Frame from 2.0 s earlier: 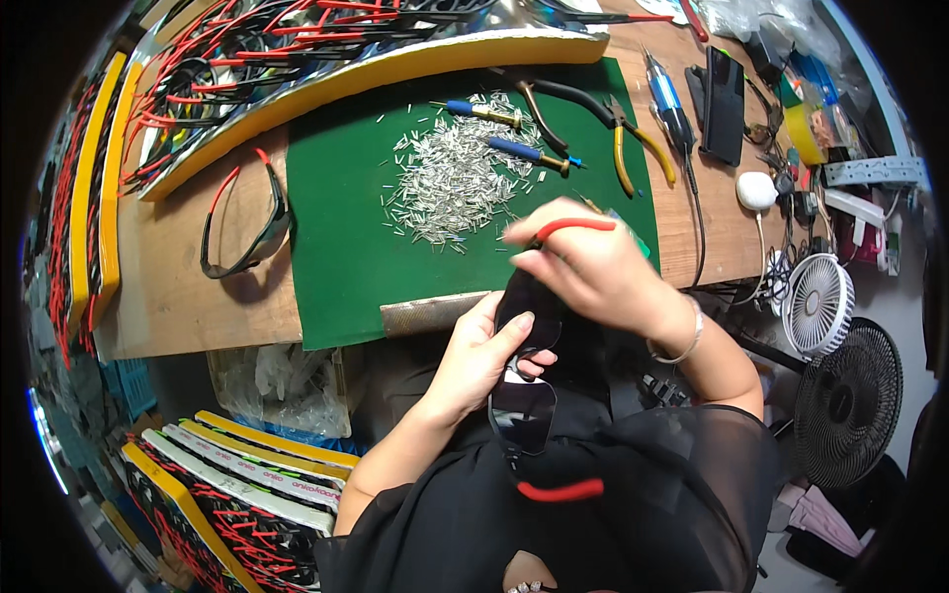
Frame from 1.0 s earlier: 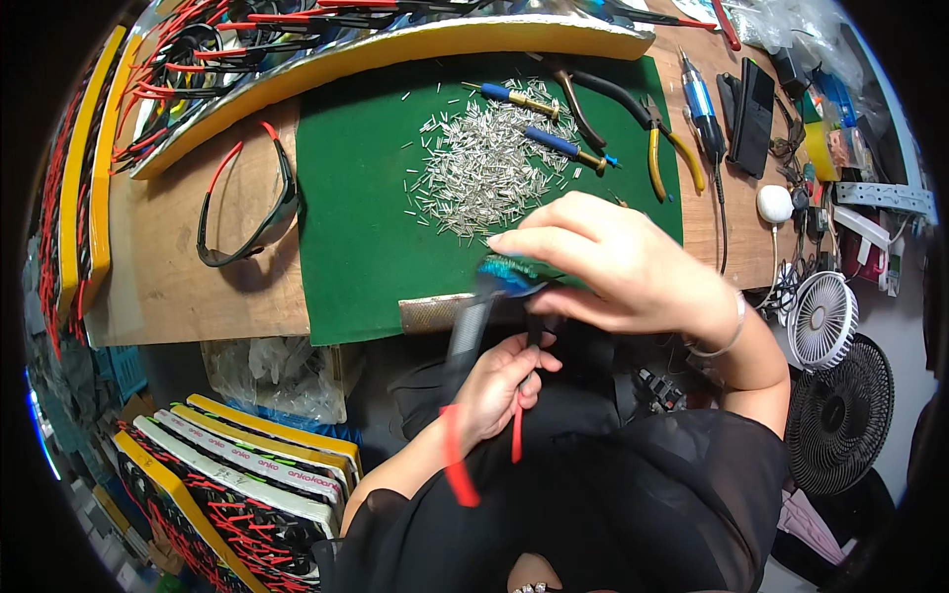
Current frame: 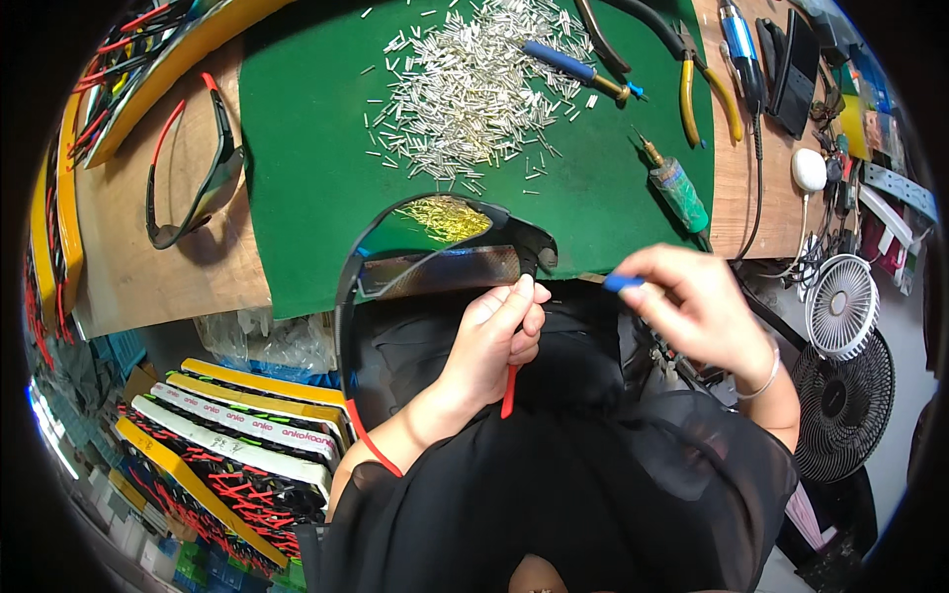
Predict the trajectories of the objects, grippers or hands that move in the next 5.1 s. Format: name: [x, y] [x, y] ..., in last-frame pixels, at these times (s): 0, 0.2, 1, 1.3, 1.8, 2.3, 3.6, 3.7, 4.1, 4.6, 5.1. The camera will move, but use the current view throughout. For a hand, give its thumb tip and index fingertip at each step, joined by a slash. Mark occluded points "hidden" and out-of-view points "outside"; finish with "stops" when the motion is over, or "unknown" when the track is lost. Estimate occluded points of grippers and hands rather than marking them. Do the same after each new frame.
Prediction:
black sunglasses with mirrored lens and red tips: [437, 237] [437, 237] [446, 240] [450, 241] [449, 251] [465, 280] [497, 151] [493, 185] [452, 228] stops
blue and brass hand screwdriver: [629, 283] [581, 283] [581, 275] [582, 276] [570, 275] [576, 275] [600, 189] [586, 209] [608, 314] [582, 288] [581, 284]
right hand: [628, 284]/[624, 267] [589, 287]/[590, 275] [587, 283]/[589, 271] [588, 288]/[589, 271] [591, 295]/[588, 271] [579, 293]/[583, 273] [551, 223]/[545, 208] [548, 242]/[544, 222] [612, 315]/[600, 289] [588, 291]/[581, 279] [594, 279]/[584, 276]

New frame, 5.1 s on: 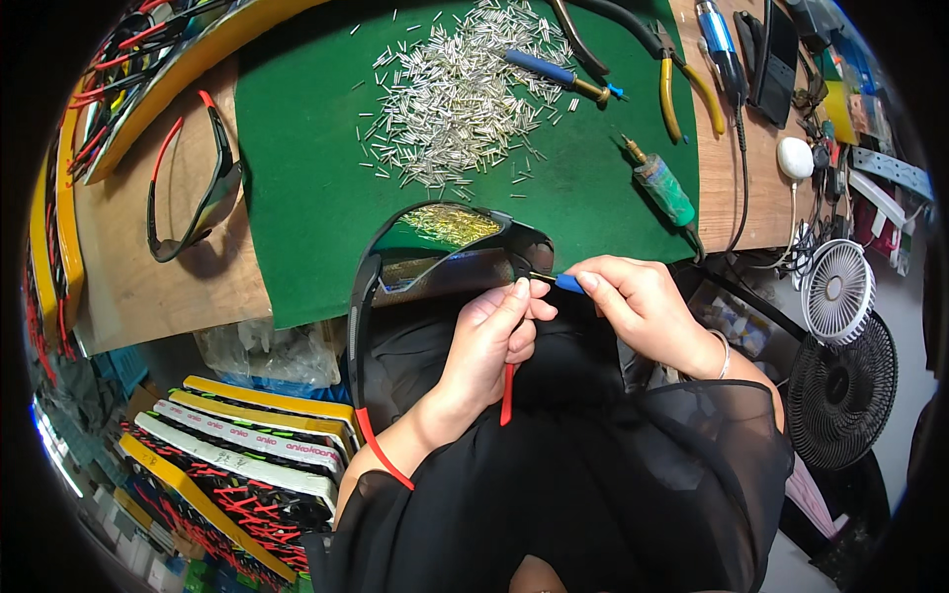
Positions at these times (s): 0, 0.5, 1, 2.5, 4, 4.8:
black sunglasses with mirrored lens and red tips: [445, 239] [443, 238] [444, 258] [460, 247] stops
right hand: [585, 278]/[575, 276] [576, 275]/[578, 275] [571, 294]/[588, 286] [571, 282]/[591, 266] [586, 282]/[592, 263] [589, 286]/[599, 274]

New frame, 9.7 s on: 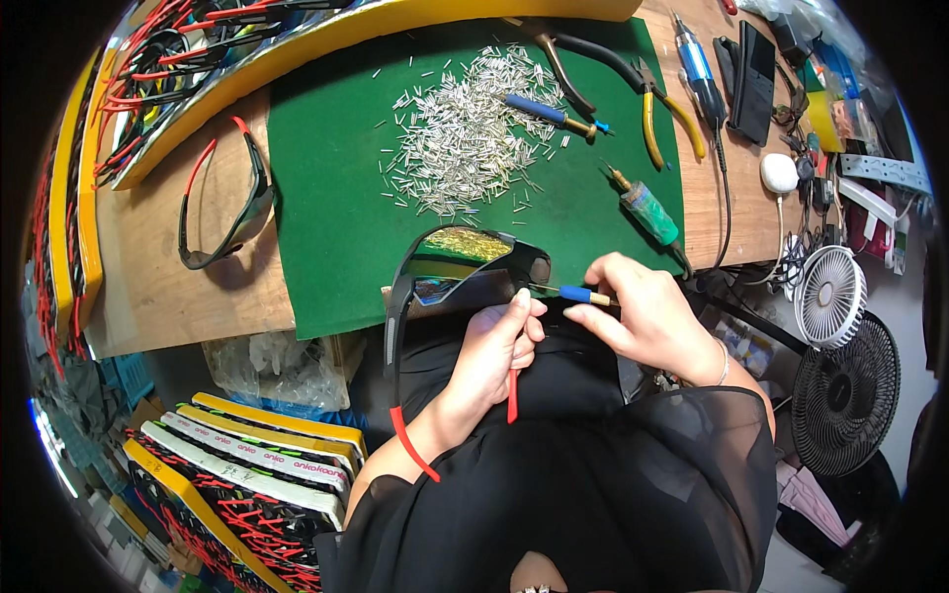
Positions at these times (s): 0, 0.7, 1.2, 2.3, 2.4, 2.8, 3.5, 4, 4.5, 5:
black sunglasses with mirrored lens and red tips: [457, 261] [492, 292] [469, 298] [497, 317] [494, 314] [501, 318] [533, 344] [340, 354] [456, 290] [541, 283]
blue and brass hand screwdriver: [586, 296] [548, 166] [520, 134] stops
yellow-handled cutting pliers: [661, 108] [661, 108] [647, 102] [587, 343] [585, 342] [588, 342] [610, 355] [619, 370] [673, 102] [657, 101]
left hand: [518, 290]/[541, 309] [522, 311]/[533, 300] [502, 287]/[520, 294] [495, 298]/[505, 299] [497, 299]/[505, 297] [498, 299]/[509, 302] [504, 321]/[522, 310] [451, 292]/[470, 300] [512, 279]/[527, 287] [539, 289]/[549, 287]
right hand: [586, 292]/[600, 290] [561, 177]/[565, 158] [639, 124]/[667, 121] [576, 368]/[563, 326] [577, 368]/[563, 326] [578, 367]/[566, 322] [588, 369]/[575, 335] [622, 398]/[616, 358] [660, 119]/[681, 87] [575, 280]/[568, 234]

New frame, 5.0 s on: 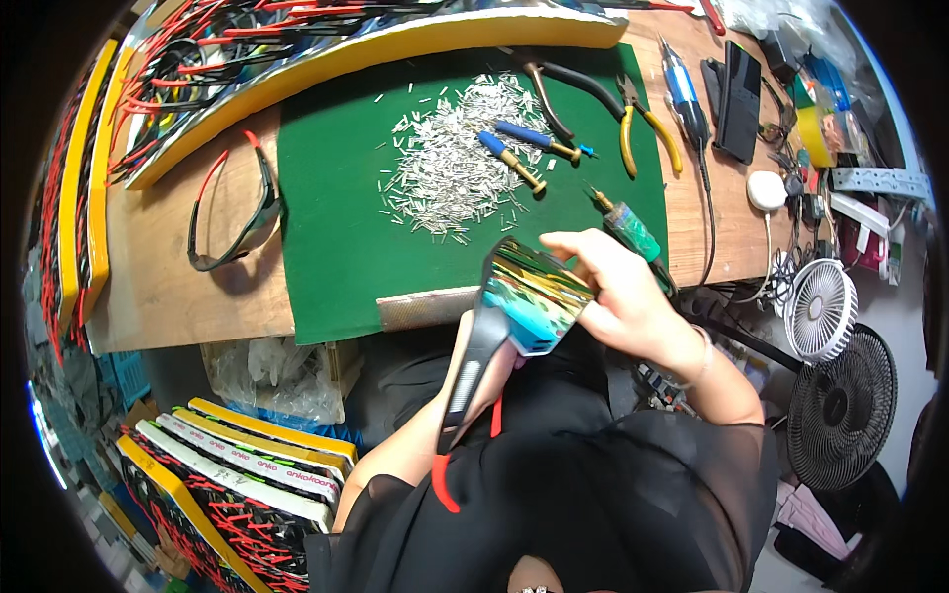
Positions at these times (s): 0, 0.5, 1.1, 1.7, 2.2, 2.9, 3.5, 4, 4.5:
black sunglasses with mirrored lens and red tips: [526, 296] [542, 246] [539, 263] [504, 265] [489, 280] [498, 278] [446, 287] stops
left hand: [526, 304]/[536, 302] [510, 319]/[530, 306] [510, 329]/[523, 315] [508, 327]/[525, 322] [508, 329]/[522, 324] [512, 327]/[527, 323] [462, 316]/[475, 311] [488, 329]/[502, 327] [496, 333]/[505, 328]
right hand: [557, 293]/[550, 249] [543, 261]/[530, 258] [550, 280]/[537, 272] [532, 289]/[532, 289] [530, 291]/[530, 291] [618, 235]/[632, 193] [553, 266]/[545, 227] [548, 260]/[537, 223] [548, 259]/[534, 224]

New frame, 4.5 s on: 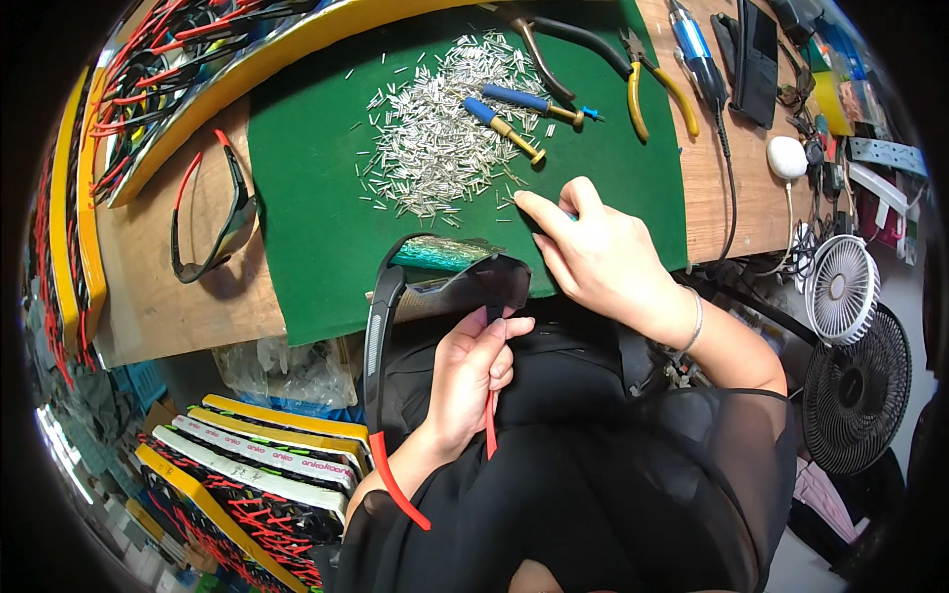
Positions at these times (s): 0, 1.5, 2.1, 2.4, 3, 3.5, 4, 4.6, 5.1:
black sunglasses with mirrored lens and red tips: [442, 270] [424, 260] [430, 258] [431, 260] [430, 259] [456, 260] [440, 265] [426, 265] [454, 276]
left hand: [499, 321]/[509, 315] [505, 322]/[518, 308] [507, 321]/[521, 310] [507, 321]/[521, 309] [507, 321]/[521, 310] [511, 317]/[526, 308] [512, 321]/[526, 310] [507, 323]/[521, 311] [513, 322]/[530, 312]
right hand: [553, 239]/[535, 201] [554, 236]/[531, 197] [550, 236]/[521, 197] [553, 238]/[524, 199] [544, 241]/[501, 199] [610, 252]/[584, 205] [548, 227]/[524, 191] [542, 231]/[512, 189] [561, 241]/[540, 194]

